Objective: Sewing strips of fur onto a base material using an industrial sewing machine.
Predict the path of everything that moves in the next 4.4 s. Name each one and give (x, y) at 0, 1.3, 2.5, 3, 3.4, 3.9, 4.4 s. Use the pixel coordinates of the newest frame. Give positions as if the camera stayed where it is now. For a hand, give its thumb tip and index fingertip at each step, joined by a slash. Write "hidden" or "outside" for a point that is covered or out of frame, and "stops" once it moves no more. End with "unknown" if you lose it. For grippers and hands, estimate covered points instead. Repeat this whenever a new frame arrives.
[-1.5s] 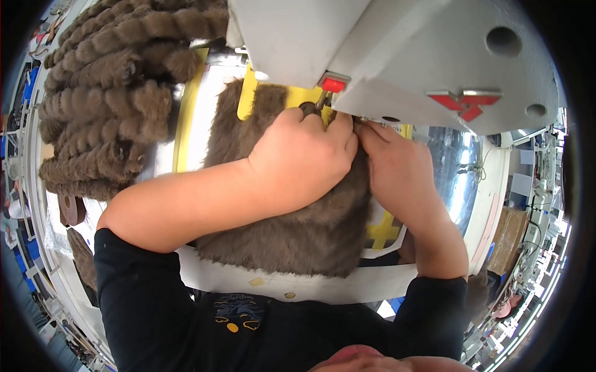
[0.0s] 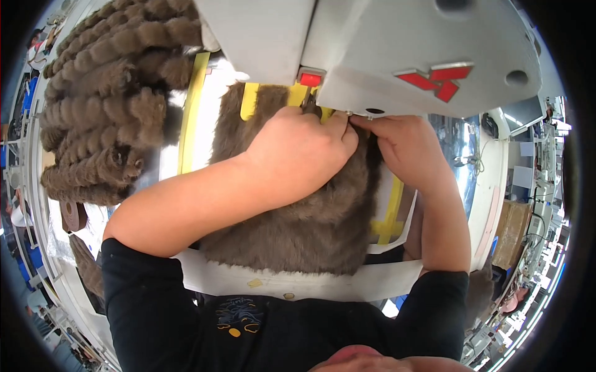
brown fur panel with silver logo: (293, 200) (305, 190) (292, 187) (291, 196) (292, 201) (297, 204) (301, 203)
left hand: (321, 150)/(329, 136) (313, 153)/(335, 129) (296, 145)/(309, 126) (297, 144)/(315, 123) (293, 166)/(312, 138) (302, 167)/(321, 148) (288, 166)/(314, 146)
right hand: (381, 135)/(358, 121) (386, 107)/(380, 99) (369, 140)/(342, 123) (370, 145)/(342, 126) (367, 157)/(346, 144) (356, 181)/(367, 161) (390, 333)/(419, 274)

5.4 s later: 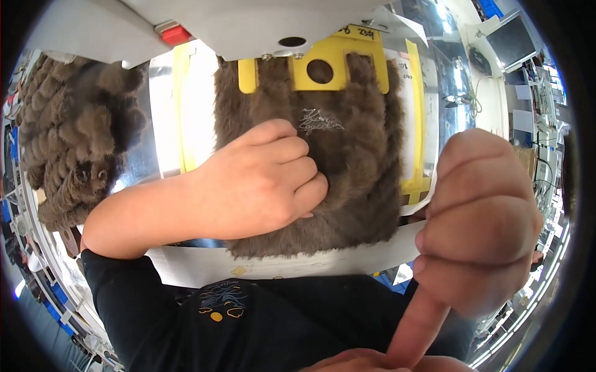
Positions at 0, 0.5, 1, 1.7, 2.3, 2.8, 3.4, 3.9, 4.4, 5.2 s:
brown fur panel with silver logo: (317, 153) (304, 193) (318, 217) (518, 317) (484, 272) (487, 269) (497, 270) hidden hidden hidden
brown fur panel with black straps: hidden hidden hidden hidden hidden hidden hidden (98, 323) (98, 323) (97, 295)
left hand: (297, 211)/(308, 181) (296, 234)/(330, 234) (288, 249)/(338, 272) (295, 226)/(331, 220) (296, 212)/(328, 189) (297, 209)/(330, 185) (300, 209)/(333, 187) (291, 205)/(295, 179) (70, 249)/(74, 250) (125, 270)/(123, 275)
right hand: (368, 344)/(412, 269) (410, 95)/(411, 88) (378, 169)/(370, 146) (529, 256)/(533, 247) (501, 251)/(499, 254) (471, 256)/(495, 254) (480, 271)/(484, 264) (489, 206)/(497, 201) (432, 134)/(429, 118) (417, 146)/(412, 132)

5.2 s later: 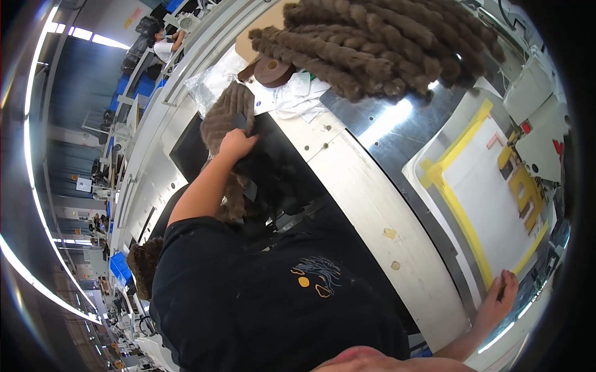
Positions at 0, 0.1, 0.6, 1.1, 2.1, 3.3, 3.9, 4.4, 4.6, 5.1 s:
brown fur panel with black straps: (226, 116) (225, 116) (225, 109) (479, 204) (490, 265) (435, 260) (434, 260) (452, 247) (452, 247) (444, 253)
left hand: (253, 137)/(244, 138) (250, 137)/(241, 137) (205, 87)/(213, 86) (449, 145)/(474, 146) (459, 210)/(497, 210) (478, 163)/(479, 164) (488, 131)/(481, 120) (486, 125)/(480, 114) (480, 166)/(474, 156) (452, 202)/(444, 192)
right hand: (500, 282)/(504, 273) (500, 281)/(505, 272) (500, 281)/(505, 273) (471, 256)/(507, 232) unknown

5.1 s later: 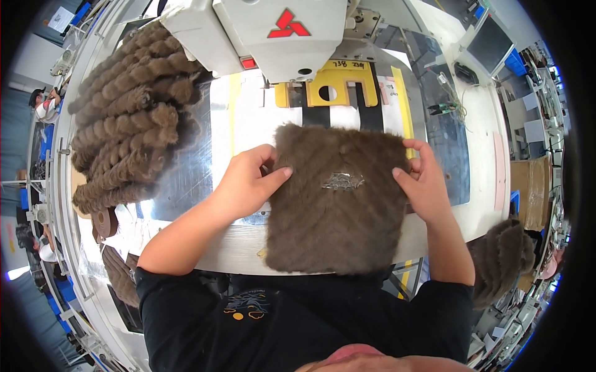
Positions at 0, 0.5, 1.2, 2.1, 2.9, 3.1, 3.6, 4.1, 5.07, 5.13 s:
brown fur panel with black straps: (337, 199) (330, 176) (328, 162) (330, 168) (333, 168) (330, 165) (328, 165) (329, 165) (325, 162) (325, 169)
left hand: (285, 175)/(272, 177) (271, 141)/(267, 118) (260, 122)/(253, 92) (269, 122)/(260, 109) (275, 117)/(274, 100) (268, 117)/(269, 104) (265, 115)/(266, 100) (271, 114)/(271, 99) (84, 268)/(9, 178) unknown
right hand: (397, 171)/(403, 148) (383, 133)/(386, 119) (381, 112)/(384, 89) (388, 116)/(382, 98) (395, 113)/(391, 97) (388, 115)/(383, 96) (388, 117)/(382, 97) (390, 112)/(385, 91) (368, 132)/(368, 86) (348, 167)/(342, 98)

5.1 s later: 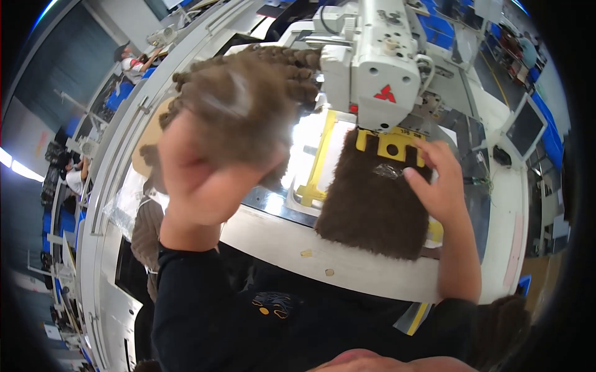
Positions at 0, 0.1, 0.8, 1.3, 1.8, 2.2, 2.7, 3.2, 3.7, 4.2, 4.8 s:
long brown fur strip: (244, 116) (243, 115) (397, 154) (400, 184) (369, 163) (347, 170) (369, 199) (381, 240) (377, 239) (364, 213) (368, 209)
left hand: (256, 146)/(234, 70) (232, 136)/(226, 36) (357, 164)/(360, 124) (367, 228)/(382, 183) (350, 167)/(350, 125) (319, 150)/(322, 127) (351, 169)/(350, 162) (362, 206)/(385, 199) (378, 209)/(391, 198) (390, 180)/(402, 166) (356, 176)/(374, 162)
right hand: (413, 177)/(420, 146) (396, 190)/(402, 144) (448, 169)/(440, 134) (426, 177)/(418, 162) (413, 197)/(416, 177) (382, 219)/(391, 200) (353, 215)/(368, 170) (385, 219)/(392, 198) (385, 216)/(397, 203) (407, 144)/(407, 151) (378, 151)/(383, 140)

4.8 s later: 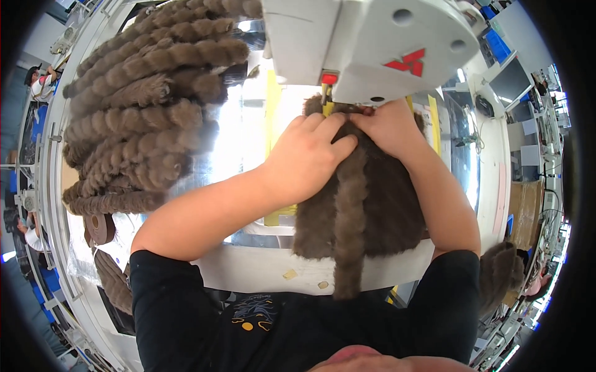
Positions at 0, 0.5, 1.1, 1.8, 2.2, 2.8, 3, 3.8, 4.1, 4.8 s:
left hand: (326, 158)/(350, 138) (328, 152)/(345, 126) (332, 140)/(342, 129) (329, 143)/(336, 134) (331, 143)/(339, 134) (336, 148)/(345, 132) (335, 149)/(344, 132) (327, 145)/(341, 126) (327, 147)/(342, 127) (336, 147)/(347, 130)
right hand: (350, 118)/(353, 101) (345, 114)/(352, 88) (362, 110)/(359, 95) (361, 106)/(363, 100) (366, 104)/(366, 99) (373, 137)/(353, 122) (370, 139)/(353, 124) (363, 135)/(354, 124) (365, 132)/(356, 123) (373, 130)/(368, 130)

